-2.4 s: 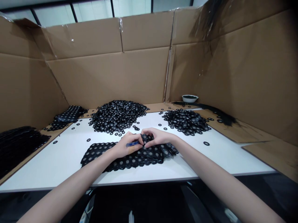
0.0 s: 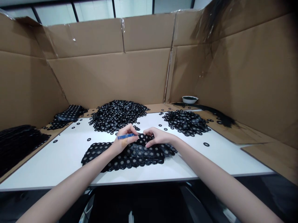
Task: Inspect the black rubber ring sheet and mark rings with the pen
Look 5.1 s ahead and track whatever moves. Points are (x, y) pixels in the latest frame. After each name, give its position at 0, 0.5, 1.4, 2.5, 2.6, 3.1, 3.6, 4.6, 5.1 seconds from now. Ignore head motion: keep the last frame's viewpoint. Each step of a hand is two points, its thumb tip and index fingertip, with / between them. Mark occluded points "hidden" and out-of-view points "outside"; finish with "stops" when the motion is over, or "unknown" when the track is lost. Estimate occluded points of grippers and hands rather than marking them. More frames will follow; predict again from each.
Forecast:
blue pen: (126, 136) (128, 138) (127, 137) (127, 137) (127, 137) (127, 136) (127, 140) (131, 143) (132, 144)
left hand: (139, 137)/(136, 135) (139, 139)/(137, 138) (138, 139)/(137, 138) (139, 137)/(138, 137) (139, 137)/(138, 137) (139, 137)/(137, 136) (139, 139)/(138, 140) (140, 146)/(139, 150) (141, 147)/(140, 153)

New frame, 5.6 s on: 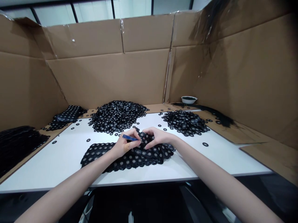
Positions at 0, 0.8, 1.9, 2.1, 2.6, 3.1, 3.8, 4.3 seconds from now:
left hand: (141, 142)/(139, 142) (141, 145)/(139, 148) (142, 141)/(139, 142) (142, 141)/(139, 142) (142, 142)/(140, 145) (142, 143)/(142, 146) (142, 140)/(142, 143) (140, 141)/(138, 143)
right hand: (146, 150)/(144, 141) (147, 150)/(144, 141) (146, 150)/(145, 141) (146, 150)/(144, 141) (145, 150)/(143, 141) (145, 150)/(144, 142) (145, 153)/(138, 136) (147, 152)/(138, 134)

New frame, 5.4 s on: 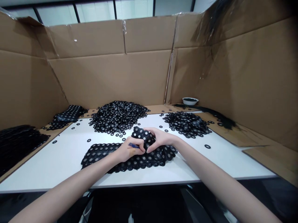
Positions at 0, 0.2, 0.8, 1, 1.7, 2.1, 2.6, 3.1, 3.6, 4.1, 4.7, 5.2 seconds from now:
blue pen: (134, 146) (135, 145) (126, 133) (128, 134) (132, 140) (133, 141) (133, 140) (133, 143) (132, 142) (134, 143) (133, 142) (131, 142)
left hand: (144, 151)/(142, 154) (145, 151)/(142, 153) (137, 136)/(133, 136) (138, 137)/(135, 136) (141, 142)/(139, 144) (142, 144)/(139, 147) (142, 141)/(140, 145) (142, 144)/(140, 147) (142, 145)/(139, 148) (143, 147)/(141, 149) (143, 143)/(142, 146) (142, 145)/(139, 147)
right hand: (149, 153)/(139, 133) (149, 152)/(139, 132) (146, 142)/(146, 141) (145, 144)/(146, 142) (145, 146)/(146, 143) (145, 146)/(146, 144) (146, 148)/(147, 142) (145, 149)/(146, 144) (145, 149)/(146, 144) (145, 150)/(144, 144) (146, 152)/(148, 141) (147, 153)/(145, 140)

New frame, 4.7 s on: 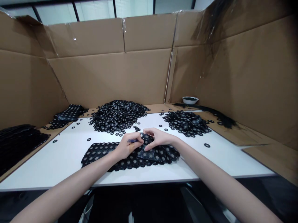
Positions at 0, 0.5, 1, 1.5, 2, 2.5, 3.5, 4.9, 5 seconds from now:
left hand: (143, 142)/(141, 145) (142, 144)/(139, 146) (142, 147)/(139, 150) (144, 148)/(141, 152) (145, 145)/(143, 149) (143, 148)/(140, 149) (144, 151)/(142, 152) (139, 139)/(136, 141) (139, 139)/(137, 141)
right hand: (146, 151)/(148, 140) (147, 152)/(145, 139) (147, 152)/(146, 139) (147, 152)/(145, 138) (147, 153)/(139, 136) (147, 153)/(138, 134) (148, 153)/(139, 137) (142, 141)/(143, 141) (143, 141)/(143, 141)

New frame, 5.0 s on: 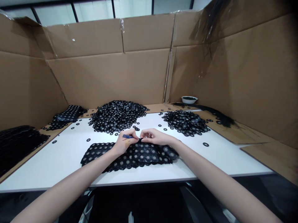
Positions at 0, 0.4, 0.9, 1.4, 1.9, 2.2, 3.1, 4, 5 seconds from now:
blue pen: (129, 137) (131, 138) (130, 137) (129, 139) (130, 140) (132, 141) (128, 140) (131, 143) (131, 142)
left hand: (138, 139)/(136, 141) (139, 141)/(137, 144) (139, 140)/(138, 142) (139, 143)/(137, 144) (139, 144)/(138, 146) (141, 145)/(140, 148) (140, 143)/(137, 145) (140, 147)/(138, 151) (142, 144)/(141, 147)
right hand: (142, 141)/(142, 141) (141, 142)/(142, 142) (142, 145)/(145, 142) (142, 146)/(142, 142) (142, 147)/(142, 142) (142, 146)/(143, 143) (145, 150)/(148, 145) (145, 151)/(146, 146) (145, 150)/(140, 138)

